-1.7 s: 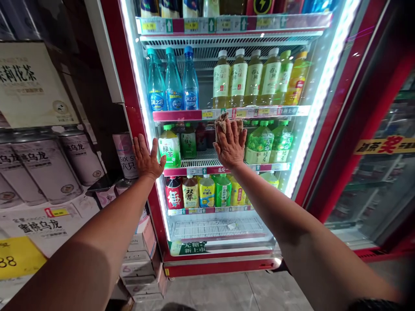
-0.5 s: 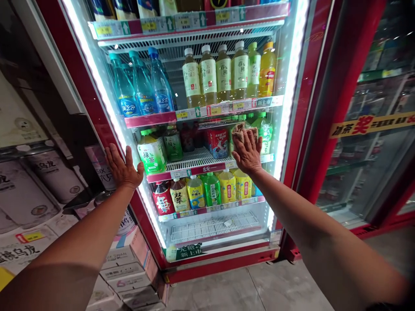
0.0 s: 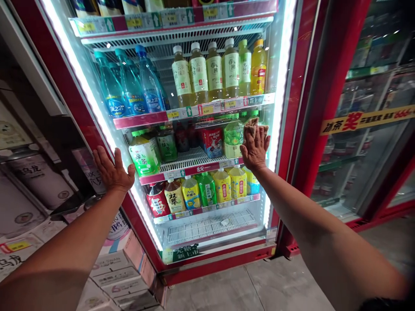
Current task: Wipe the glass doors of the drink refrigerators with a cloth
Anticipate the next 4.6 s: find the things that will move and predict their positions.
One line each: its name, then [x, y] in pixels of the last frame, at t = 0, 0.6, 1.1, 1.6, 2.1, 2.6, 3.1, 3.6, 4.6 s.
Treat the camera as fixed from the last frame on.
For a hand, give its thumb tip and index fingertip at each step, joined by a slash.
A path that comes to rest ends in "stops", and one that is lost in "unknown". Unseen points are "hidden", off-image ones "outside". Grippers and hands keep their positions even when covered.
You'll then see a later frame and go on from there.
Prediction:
crumpled brown cloth: [256, 132] [274, 131] [284, 131] [287, 119] [290, 111] [290, 105] [283, 108] [267, 111] [239, 112]
left hand: [135, 165]/[117, 147] [162, 165]/[155, 149] [232, 153]/[239, 136] [232, 153]/[238, 137] unknown
right hand: [242, 144]/[246, 128] [259, 140]/[265, 126] [267, 139]/[274, 125] [271, 127]/[277, 113] [273, 120]/[282, 104] [272, 114]/[283, 99] [265, 118]/[275, 104] [253, 122]/[258, 105] [227, 125]/[229, 106]

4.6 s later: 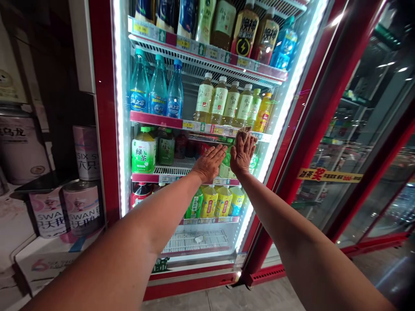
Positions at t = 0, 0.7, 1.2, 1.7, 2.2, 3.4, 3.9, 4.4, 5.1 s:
crumpled brown cloth: [244, 141] [212, 137] [207, 132] [193, 134] [187, 127] [151, 121] [129, 115] [117, 111] [132, 111]
left hand: [217, 168]/[226, 154] [187, 161]/[195, 145] [173, 160]/[179, 143] [160, 160]/[167, 141] [150, 160]/[149, 138] [142, 169]/[124, 144] [143, 168]/[115, 144] [145, 171]/[118, 143] [128, 148]/[100, 120]
right hand: [232, 148]/[237, 133] [204, 152]/[204, 135] [197, 147]/[199, 130] [185, 151]/[182, 134] [179, 143]/[177, 125] [142, 141]/[140, 123] [124, 138]/[118, 119] [112, 133]/[103, 114] [128, 134]/[121, 115]

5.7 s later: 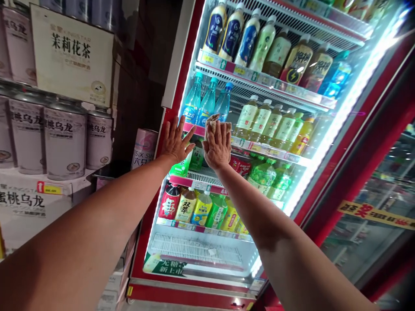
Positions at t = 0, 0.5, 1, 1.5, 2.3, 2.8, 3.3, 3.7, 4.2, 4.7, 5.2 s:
crumpled brown cloth: [217, 129] [234, 135] [258, 143] [268, 150] [298, 162] [308, 160] [318, 165] [323, 164] [324, 161] [320, 159] [300, 150]
left hand: [193, 144]/[196, 126] [192, 147]/[196, 128] [194, 147]/[195, 128] [192, 147]/[196, 127] [193, 147]/[195, 127] [193, 147]/[194, 128] [236, 162]/[249, 148] [256, 170]/[268, 155] [257, 171]/[268, 155] [257, 171]/[268, 155] [259, 166]/[265, 146]
right hand: [204, 142]/[208, 126] [220, 148]/[225, 131] [240, 152]/[250, 137] [252, 158]/[260, 144] [282, 163]/[293, 154] [292, 164]/[303, 154] [300, 166]/[313, 158] [310, 167]/[321, 159] [304, 164]/[313, 154] [299, 159]/[309, 150] [283, 153]/[292, 143]

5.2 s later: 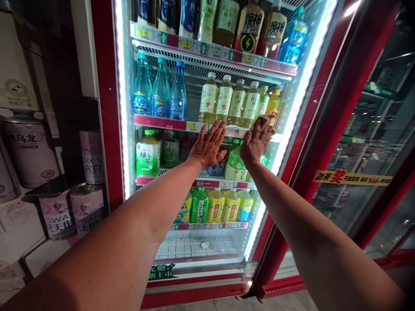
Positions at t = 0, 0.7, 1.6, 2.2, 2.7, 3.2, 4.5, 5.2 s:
crumpled brown cloth: [264, 126] [230, 124] [193, 120] [175, 114] [153, 115] [137, 127] [165, 115] [169, 123]
left hand: [224, 151]/[227, 127] [206, 144]/[216, 130] [173, 147]/[174, 122] [158, 147]/[150, 118] [153, 150]/[127, 115] [148, 149]/[119, 118] [148, 155]/[136, 118] [147, 153]/[136, 118]
right hand: [248, 132]/[256, 120] [221, 135]/[222, 119] [185, 136]/[183, 117] [165, 127]/[165, 109] [148, 131]/[143, 113] [131, 139]/[121, 124] [156, 133]/[153, 114] [160, 136]/[154, 119]

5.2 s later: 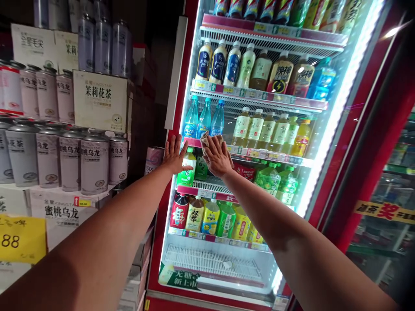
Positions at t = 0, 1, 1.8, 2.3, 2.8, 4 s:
crumpled brown cloth: [213, 146] [220, 139] [278, 146] [251, 156] [253, 158] [188, 136]
left hand: [191, 167]/[187, 141] [190, 166]/[181, 142] [193, 159]/[183, 141] unknown
right hand: [205, 155]/[202, 142] [212, 147]/[211, 133] [263, 151]/[271, 138] [240, 169]/[239, 153] [240, 171]/[245, 155] [181, 141]/[173, 138]

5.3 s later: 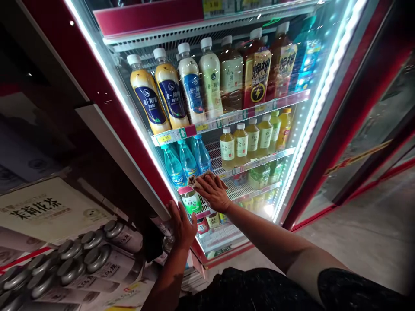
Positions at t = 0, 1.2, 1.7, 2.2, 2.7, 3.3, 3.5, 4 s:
crumpled brown cloth: [204, 183] [231, 172] [242, 170] [249, 166] [263, 161] [273, 155] [271, 153] [280, 150]
left hand: [192, 211]/[179, 203] [205, 191]/[192, 182] [219, 183]/[207, 172] [218, 183]/[204, 174] [219, 184]/[207, 174] [219, 184]/[208, 174] [217, 184]/[204, 174] [217, 183]/[203, 175]
right hand: [201, 195]/[191, 189] [231, 182]/[224, 177] [241, 180]/[235, 175] [249, 175]/[242, 170] [257, 171]/[253, 165] [264, 166]/[262, 158] [264, 166]/[261, 157] [271, 162]/[271, 152]

